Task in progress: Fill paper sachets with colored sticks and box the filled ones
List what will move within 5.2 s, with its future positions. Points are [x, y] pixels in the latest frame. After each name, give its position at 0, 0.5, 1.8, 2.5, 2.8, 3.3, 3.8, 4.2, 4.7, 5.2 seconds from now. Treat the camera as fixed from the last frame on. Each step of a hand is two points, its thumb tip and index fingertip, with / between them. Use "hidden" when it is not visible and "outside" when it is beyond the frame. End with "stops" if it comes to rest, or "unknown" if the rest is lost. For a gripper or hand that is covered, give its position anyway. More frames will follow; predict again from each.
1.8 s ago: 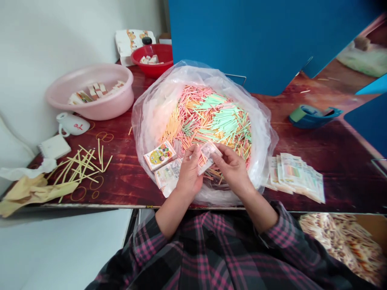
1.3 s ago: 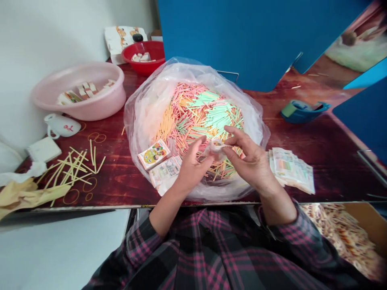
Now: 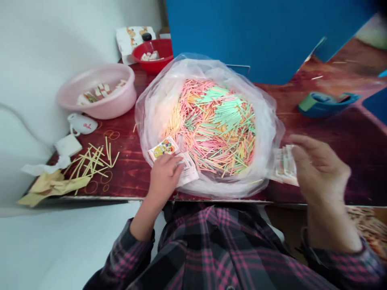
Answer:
printed paper sachet: [290, 161] [303, 161] stops
printed paper sachet: [186, 168] [182, 170] [201, 171] [194, 173] [190, 172] [190, 172] [203, 175] [211, 171] [192, 157] [194, 159]
left hand: [182, 163]/[183, 160] [180, 161]/[183, 163] [202, 171]/[198, 154] [193, 170]/[194, 174] [191, 170]/[193, 174] [191, 169]/[193, 172] [202, 170]/[202, 174] [209, 167]/[208, 173] [190, 155]/[187, 157] [192, 157]/[189, 159]
right hand: [294, 148]/[291, 137] [210, 164]/[202, 163] [211, 171]/[208, 169] [206, 150]/[209, 157] [204, 146]/[208, 144] [207, 149]/[205, 148] [210, 148]/[216, 154] [213, 150]/[214, 155] [217, 159]/[208, 148] [217, 158]/[211, 151]

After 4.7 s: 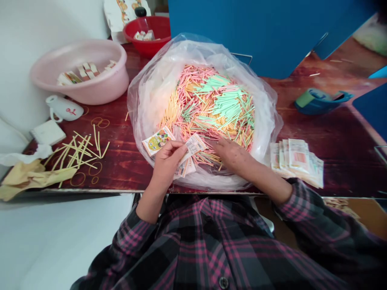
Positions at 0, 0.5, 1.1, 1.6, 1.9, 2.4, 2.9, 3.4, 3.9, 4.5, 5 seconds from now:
printed paper sachet: [192, 148] [194, 150] [220, 167] [203, 149] [209, 153] [208, 150] [214, 150] [211, 149] [215, 150] [212, 157] [211, 145]
bunch of pink sticks: [213, 140] [213, 141] [215, 143] [227, 140] [243, 127] [239, 130] [237, 134] [233, 137] [226, 140] [210, 159] hidden
left hand: [189, 147]/[185, 149] [190, 149]/[187, 151] [217, 162]/[215, 168] [199, 148]/[192, 150] [205, 151]/[198, 152] [206, 147]/[199, 150] [210, 147]/[204, 150] [208, 144]/[204, 149] [214, 147]/[209, 146] [209, 141]/[208, 145] [208, 142]/[202, 134]
right hand: [214, 152]/[205, 141] [214, 151]/[208, 144] [209, 149]/[214, 154] [221, 140]/[218, 146] [252, 113]/[243, 117] [243, 122]/[234, 126] [241, 124]/[234, 129] [237, 133]/[228, 135] [225, 131]/[218, 135] [222, 135]/[211, 130] [214, 142]/[217, 134]

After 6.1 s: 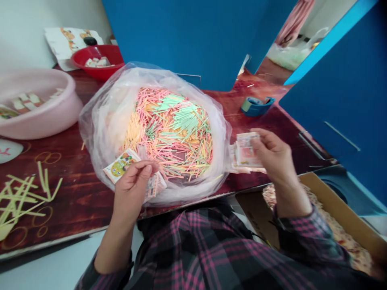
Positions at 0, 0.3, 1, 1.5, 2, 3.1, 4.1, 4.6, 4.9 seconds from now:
printed paper sachet: [154, 184] [154, 184] [159, 174] [152, 172] [145, 165] [192, 188] [195, 193] [188, 192] [187, 192]
left hand: [150, 167]/[153, 165] [140, 182]/[140, 179] [144, 176]/[146, 176] [140, 173]/[140, 177] [130, 173]/[135, 178] [187, 195]/[185, 196] [187, 197]/[184, 199] [178, 195]/[178, 196] [179, 194]/[178, 197]
right hand: [249, 141]/[246, 133] [248, 147]/[247, 138] [158, 179]/[158, 174] [155, 179]/[151, 169] [159, 172]/[157, 156] [185, 175]/[185, 170] [185, 161]/[187, 161] [173, 163]/[172, 158] [174, 163]/[174, 161]

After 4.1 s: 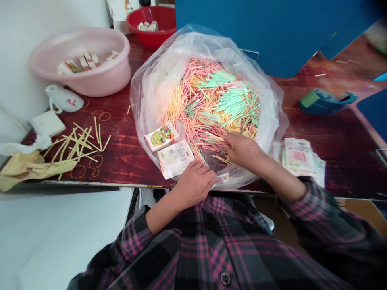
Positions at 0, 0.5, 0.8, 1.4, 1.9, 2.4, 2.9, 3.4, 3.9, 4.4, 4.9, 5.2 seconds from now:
printed paper sachet: [220, 179] [214, 176] [213, 176] [208, 150] [213, 164] [215, 180] [214, 180] [225, 165] [216, 162] [210, 147] [217, 145] [222, 149]
bunch of green and orange sticks: hidden hidden hidden hidden hidden hidden [220, 138] [222, 145] [227, 133] [227, 128] [235, 139] [240, 139]
left hand: [219, 180]/[213, 181] [211, 175]/[208, 177] [211, 175]/[207, 177] [208, 146]/[207, 154] [211, 157]/[210, 164] [214, 176]/[211, 181] [213, 175]/[211, 178] [225, 158]/[223, 163] [216, 154]/[213, 163] [213, 135]/[218, 139] [218, 137]/[218, 139] [225, 142]/[226, 146]
right hand: [221, 145]/[221, 146] [207, 144]/[205, 139] [209, 144]/[207, 142] [214, 145]/[209, 148] [214, 139]/[214, 141] [217, 154]/[214, 151] [218, 145]/[216, 152] [215, 158]/[215, 154] [224, 133]/[217, 143] [217, 129]/[216, 124] [224, 136]/[220, 149] [209, 151]/[212, 156]

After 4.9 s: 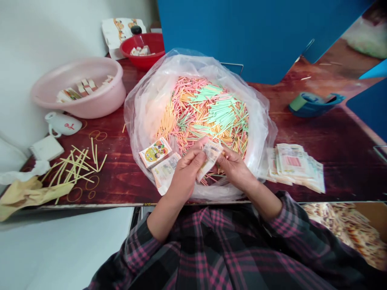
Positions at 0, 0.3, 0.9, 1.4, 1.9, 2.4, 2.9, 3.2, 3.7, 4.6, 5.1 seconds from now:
printed paper sachet: [209, 159] [215, 161] [205, 160] [203, 160] [203, 160] [211, 164] [212, 164] [215, 164] [214, 164] [211, 163] [207, 159]
bunch of green and orange sticks: [224, 152] [228, 152] [237, 152] [227, 157] [235, 156] [243, 142] [241, 143] [241, 146] [231, 149] [245, 162] [245, 159]
left hand: [206, 153]/[208, 154] [214, 156]/[216, 160] [201, 156]/[198, 156] [199, 155]/[196, 155] [200, 155]/[194, 156] [208, 159]/[200, 161] [209, 158]/[200, 162] [214, 158]/[206, 161] [211, 159]/[203, 159] [207, 158]/[208, 157] [203, 156]/[200, 156]
right hand: [212, 152]/[212, 162] [200, 166]/[205, 169] [217, 152]/[216, 151] [211, 157]/[213, 157] [218, 153]/[212, 154] [264, 114]/[232, 129] [262, 117]/[237, 132] [256, 126]/[233, 137] [234, 129]/[216, 143] [238, 149]/[223, 157] [232, 147]/[221, 140]

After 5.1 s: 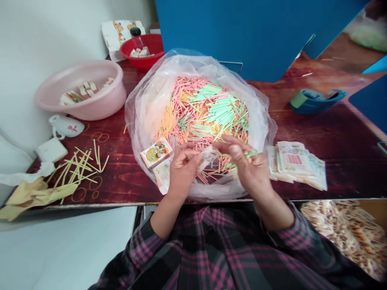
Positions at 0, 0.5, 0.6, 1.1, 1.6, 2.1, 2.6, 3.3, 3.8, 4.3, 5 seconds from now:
printed paper sachet: [207, 158] [215, 164] [215, 163] [216, 165] [215, 165] [212, 164] [215, 167] [215, 156] [212, 150] [210, 145] [296, 156]
bunch of green and orange sticks: [244, 157] [241, 143] [248, 139] [238, 147] [237, 153] [239, 163] [223, 159] [216, 156] hidden hidden hidden
left hand: [203, 155]/[200, 155] [212, 158]/[207, 159] [212, 159]/[208, 159] [214, 158]/[209, 158] [214, 157]/[209, 160] [213, 157]/[209, 158] [217, 159]/[211, 161] [215, 148]/[209, 146] [212, 148]/[212, 148] [211, 148]/[210, 145] [168, 158]/[169, 156]
right hand: [231, 145]/[221, 138] [267, 114]/[237, 128] [268, 113]/[238, 127] [254, 127]/[227, 138] [246, 140]/[221, 147] [244, 157]/[215, 151] [216, 138]/[203, 150] [224, 139]/[213, 133] [219, 148]/[214, 137] [213, 149]/[215, 156] [303, 149]/[313, 136]

